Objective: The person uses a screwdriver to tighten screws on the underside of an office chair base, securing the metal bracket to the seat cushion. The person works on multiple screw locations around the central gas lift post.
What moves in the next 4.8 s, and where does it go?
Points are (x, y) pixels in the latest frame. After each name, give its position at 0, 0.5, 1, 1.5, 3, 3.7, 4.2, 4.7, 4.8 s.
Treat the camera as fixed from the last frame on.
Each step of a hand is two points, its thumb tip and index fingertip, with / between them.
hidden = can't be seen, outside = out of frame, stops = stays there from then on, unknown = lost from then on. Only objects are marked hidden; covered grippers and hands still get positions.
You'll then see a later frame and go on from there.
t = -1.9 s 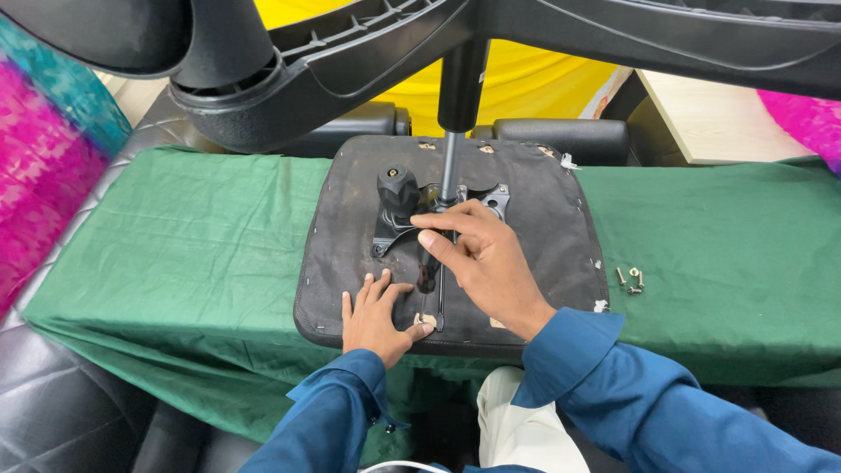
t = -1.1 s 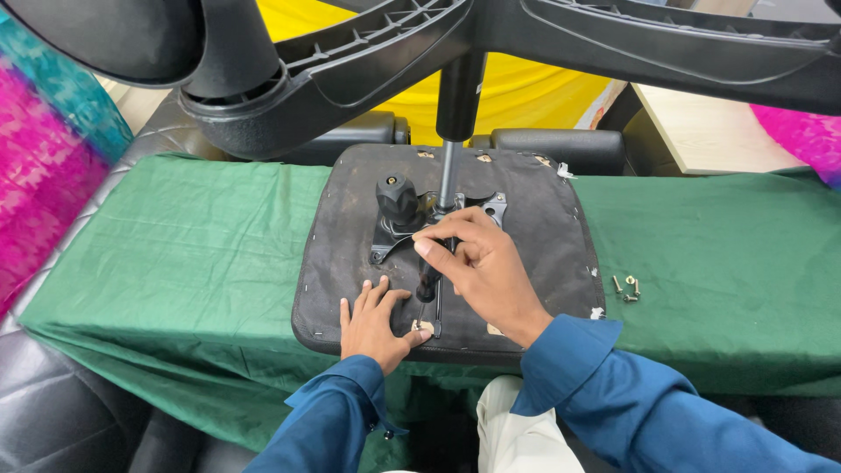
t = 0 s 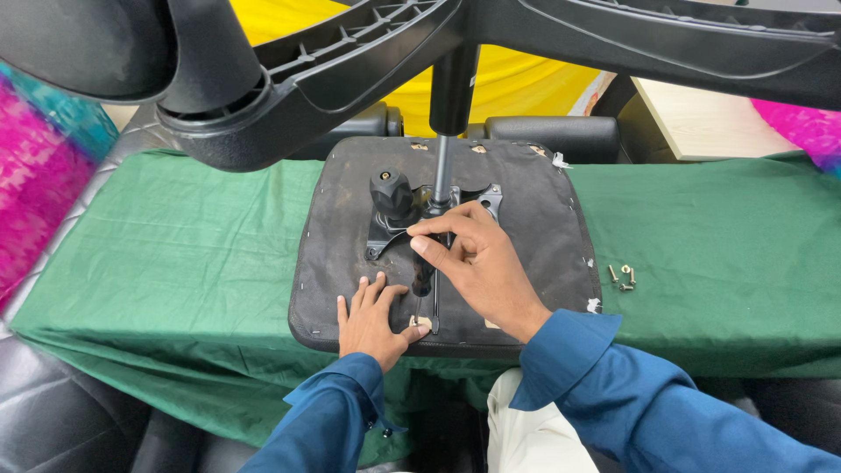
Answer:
black-handled screwdriver: (422, 279) (422, 279) (424, 279) (433, 276) (523, 244) stops
right hand: (419, 244)/(412, 231) (415, 247)/(410, 231) (418, 252)/(413, 233) (433, 249)/(431, 218) (412, 301)/(412, 293) (419, 321)/(415, 321) (423, 326)/(420, 323) (418, 331)/(419, 321) (417, 324)/(419, 320)

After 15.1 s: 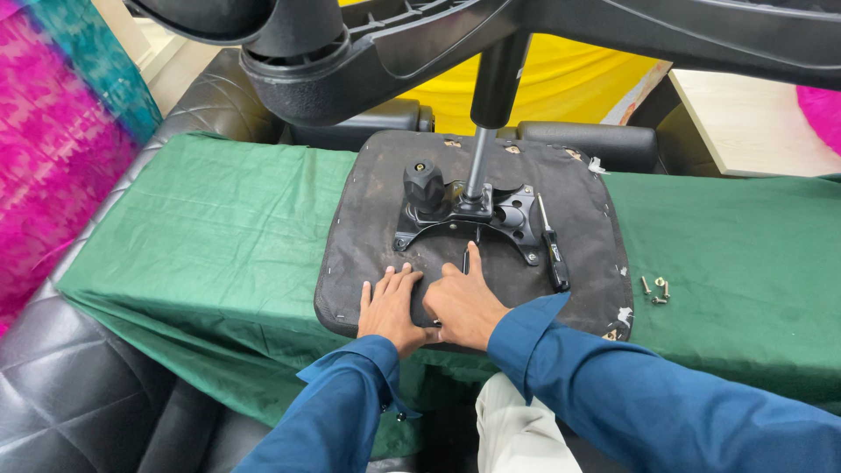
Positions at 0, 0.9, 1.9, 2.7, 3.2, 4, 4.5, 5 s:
black-handled screwdriver: (552, 246) (552, 246) (552, 246) (552, 246) (552, 246) (588, 237) (579, 238) (560, 225)
left hand: (441, 337)/(417, 273) (445, 338)/(417, 272) (447, 320)/(419, 271) (447, 320)/(420, 271) (429, 300)/(414, 262) (444, 292)/(416, 258) (445, 315)/(420, 265) (446, 314)/(419, 264)
right hand: (433, 340)/(443, 319) (453, 269)/(456, 260) (650, 277)/(655, 272) (639, 293)/(636, 281) (588, 255)/(597, 245) (611, 229)/(627, 202) (594, 225)/(607, 193) (557, 204)/(567, 170)

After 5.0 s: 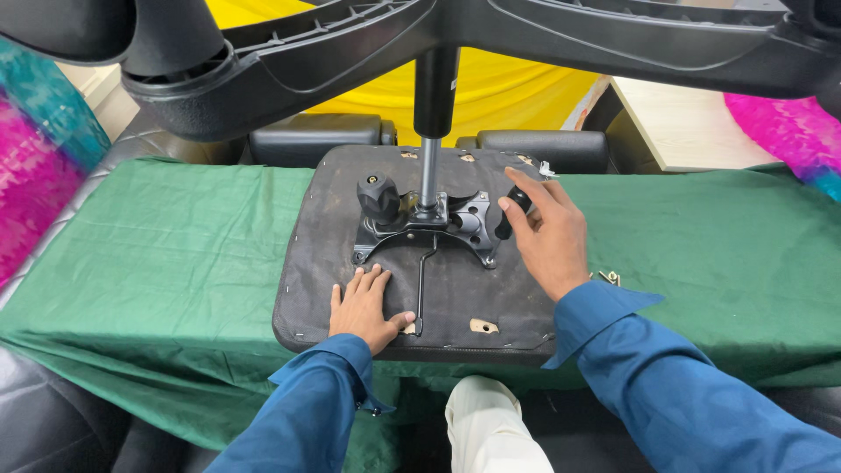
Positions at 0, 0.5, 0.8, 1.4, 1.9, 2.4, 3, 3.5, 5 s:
right hand: (503, 205)/(509, 173) (514, 195)/(524, 163) (506, 192)/(511, 167) (510, 186)/(516, 168) (518, 187)/(523, 174) (519, 189)/(524, 172) (516, 182)/(525, 176) (528, 178)/(528, 168) (518, 183)/(510, 177)

